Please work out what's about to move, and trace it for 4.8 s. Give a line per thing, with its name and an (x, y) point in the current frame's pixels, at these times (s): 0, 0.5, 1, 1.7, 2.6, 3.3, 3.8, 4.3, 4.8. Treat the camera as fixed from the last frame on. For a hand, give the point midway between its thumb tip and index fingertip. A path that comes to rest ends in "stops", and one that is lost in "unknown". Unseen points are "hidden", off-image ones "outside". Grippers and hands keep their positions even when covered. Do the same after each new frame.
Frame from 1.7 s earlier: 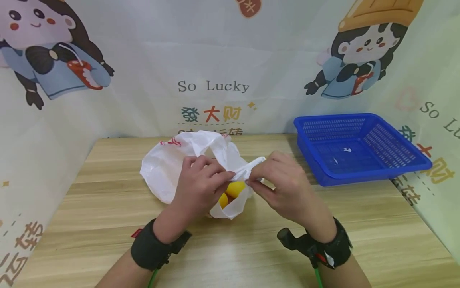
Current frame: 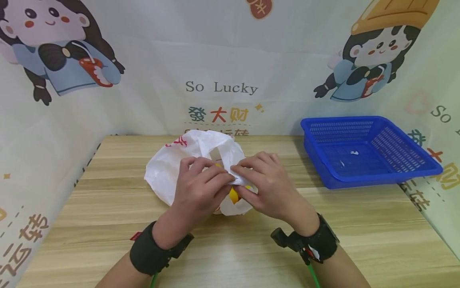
left hand: (229, 176) (226, 176) (226, 177) (230, 182) (225, 177) (226, 181) (228, 183) (222, 180) (209, 169)
right hand: (228, 176) (231, 173) (231, 181) (232, 179) (239, 179) (236, 174) (242, 167) (245, 164) (255, 155)

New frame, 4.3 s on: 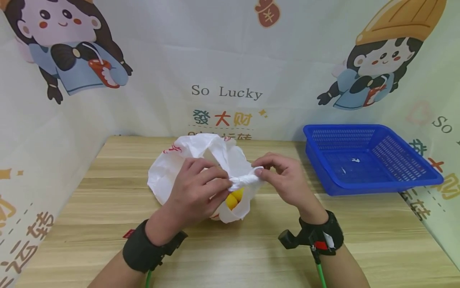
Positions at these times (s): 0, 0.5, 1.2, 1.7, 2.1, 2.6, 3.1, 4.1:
white plastic bag with red print: (202, 176) (205, 171) (208, 168) (207, 167) (206, 167) (204, 168) stops
left hand: (226, 182) (213, 171) (194, 157) (187, 152) (183, 151) (176, 151) (170, 152) (165, 152)
right hand: (249, 167) (258, 158) (264, 153) (265, 152) (266, 152) (265, 155) stops

